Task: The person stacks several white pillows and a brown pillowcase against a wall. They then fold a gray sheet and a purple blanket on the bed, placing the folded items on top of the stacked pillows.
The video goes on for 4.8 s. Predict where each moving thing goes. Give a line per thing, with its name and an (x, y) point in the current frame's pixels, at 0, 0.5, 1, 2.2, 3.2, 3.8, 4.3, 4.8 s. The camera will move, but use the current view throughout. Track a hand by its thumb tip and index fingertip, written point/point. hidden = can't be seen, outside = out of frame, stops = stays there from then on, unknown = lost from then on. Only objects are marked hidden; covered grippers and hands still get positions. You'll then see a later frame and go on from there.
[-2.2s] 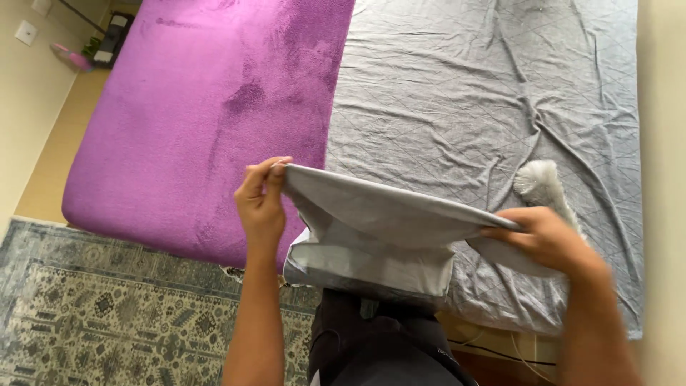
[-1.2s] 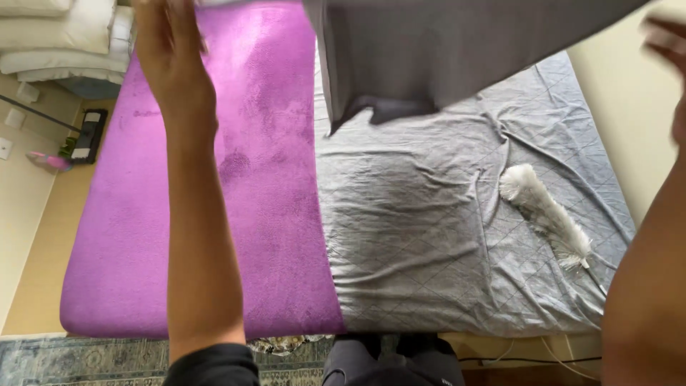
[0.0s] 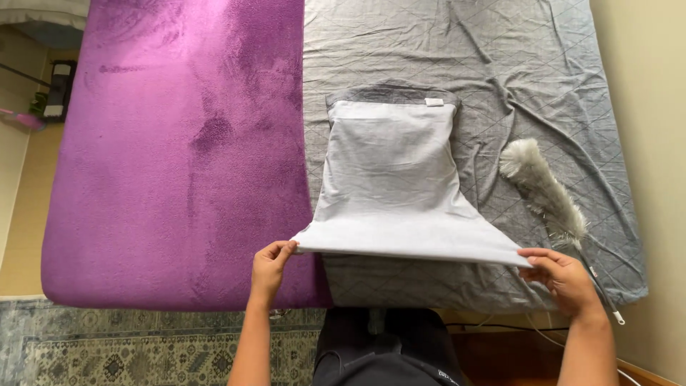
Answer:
light gray pillowcase: (391, 188) (393, 216) (389, 213) (393, 170) (392, 238) stops
left hand: (297, 251)/(301, 248) (317, 327)/(316, 319) (313, 135)/(309, 146) (328, 87)/(327, 79) (313, 259)/(313, 254) (319, 209)/(309, 209) (314, 183)/(314, 192) (329, 181)/(325, 170)
right hand: (533, 262)/(522, 256) (480, 317)/(477, 317) (470, 142)/(467, 146) (467, 92)/(468, 89) (467, 269)/(465, 265) (479, 216)/(481, 219) (472, 183)/(470, 187) (459, 195)/(461, 187)

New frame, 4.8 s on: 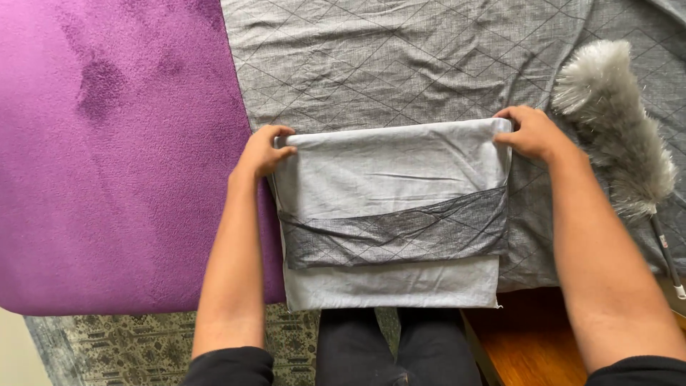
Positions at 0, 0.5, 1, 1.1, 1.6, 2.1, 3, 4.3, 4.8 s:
light gray pillowcase: (392, 214) (389, 226) (394, 266) (394, 267) (392, 270) (394, 322) outside outside outside
left hand: (292, 140)/(284, 121) (261, 166)/(262, 159) (284, 321)/(283, 317) (291, 324)/(290, 319) (298, 245)/(279, 246) (237, 320)/(253, 310) outside outside outside
right hand: (495, 138)/(499, 123) (552, 174)/(562, 171) (501, 318)/(504, 312) (497, 317)/(500, 311) (488, 237)/(506, 238) (553, 322)/(544, 310) outside outside outside

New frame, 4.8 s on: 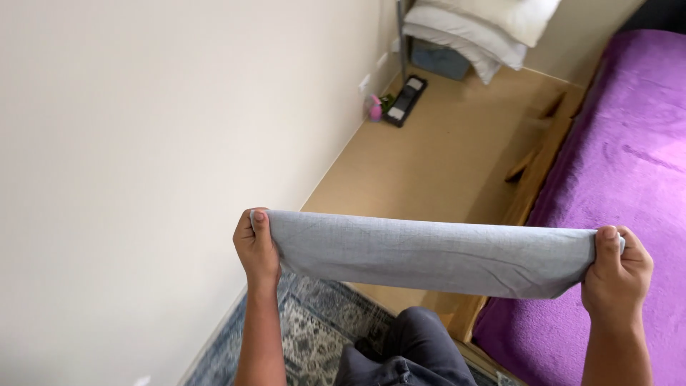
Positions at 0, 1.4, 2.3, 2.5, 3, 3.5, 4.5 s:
light gray pillowcase: (431, 254) outside outside outside outside outside outside
left hand: (257, 211)/(273, 219) outside outside outside outside outside outside
right hand: (611, 229)/(590, 243) outside outside outside outside outside (524, 37)/(518, 54)

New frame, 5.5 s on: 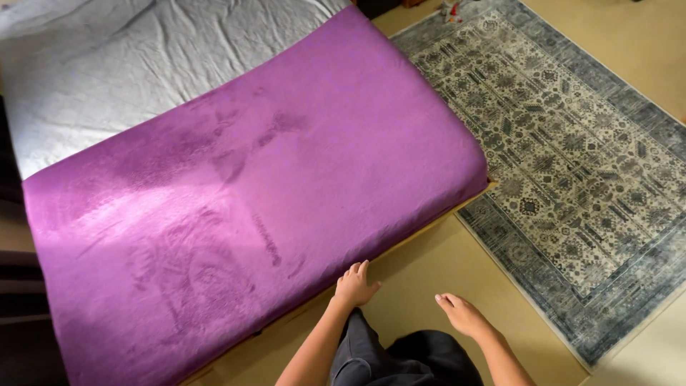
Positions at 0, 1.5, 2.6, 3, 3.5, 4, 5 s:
purple fleece blanket: (252, 198) (296, 144) (323, 132) (348, 106) (337, 95) (315, 143) (368, 169)
left hand: (380, 286)/(365, 260) (439, 169)/(426, 154) (473, 129)/(454, 115) (458, 112)/(452, 114) (477, 150)/(472, 153) (404, 150)/(385, 155) (468, 212)/(439, 207)
right hand: (439, 297)/(441, 297) (460, 130)/(461, 131) (465, 116)/(466, 126) (462, 86)/(461, 101) (423, 66)/(419, 83) (458, 140)/(454, 144) (437, 181)/(421, 193)

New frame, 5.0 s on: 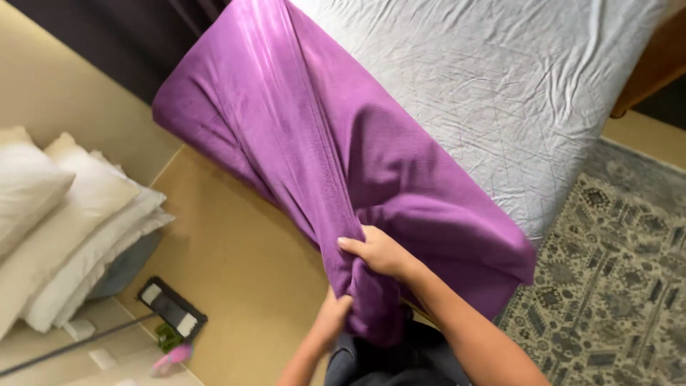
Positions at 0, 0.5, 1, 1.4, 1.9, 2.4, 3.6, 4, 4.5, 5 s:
purple fleece blanket: (338, 172) (328, 173) (317, 183) (299, 161) (260, 100) (268, 106) (233, 83) (321, 90) (269, 72) (258, 62)
left hand: (349, 294)/(351, 266) (312, 190)/(329, 182) (207, 231)/(231, 233) (111, 176)/(135, 175) (204, 120)/(208, 83) (272, 100)/(286, 90) (175, 97)/(201, 122) (183, 52)/(202, 52) (172, 70)/(185, 78) (140, 50)/(155, 57)
right hand: (344, 240)/(336, 234) (376, 276)/(396, 265) (403, 239)/(420, 254) (402, 236)/(404, 241) (234, 119)/(233, 117) (315, 185)/(338, 185) (215, 82)/(221, 96) (271, 119)/(281, 132) (172, 71)/(189, 53) (157, 68)/(164, 69)

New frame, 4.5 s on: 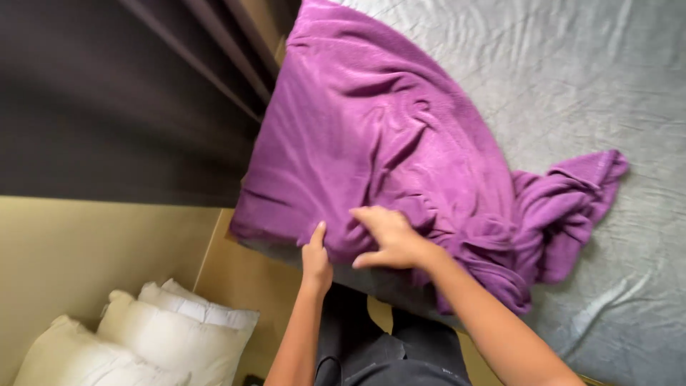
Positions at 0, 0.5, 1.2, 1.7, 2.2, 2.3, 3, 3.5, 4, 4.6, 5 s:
purple fleece blanket: (407, 166) (386, 155) (382, 148) (394, 146) (393, 152) (411, 171) (545, 188) (517, 206) stops
gray fitted sheet: (568, 86) (568, 86) (568, 86) (568, 86) (568, 86) (568, 86) (568, 86) (568, 86) (400, 119) (385, 97) (411, 90)
left hand: (320, 227)/(330, 225) (219, 181)/(233, 177) (334, 241)/(334, 221) (278, 132)/(302, 139) (415, 236)/(409, 233) (451, 283)/(442, 274) (410, 279)/(398, 256) (281, 236)/(255, 234) (254, 188)/(243, 191) (297, 195)/(304, 215) (331, 188)/(347, 189)
right hand: (361, 257)/(360, 212) (323, 248)/(326, 241) (269, 183)/(297, 175) (314, 188)/(328, 192) (431, 210)/(432, 181) (398, 178)/(410, 144) (647, 171)/(648, 174) (426, 288)/(444, 259) (357, 288)/(371, 272) (346, 260)/(346, 252) (332, 259)/(342, 244)

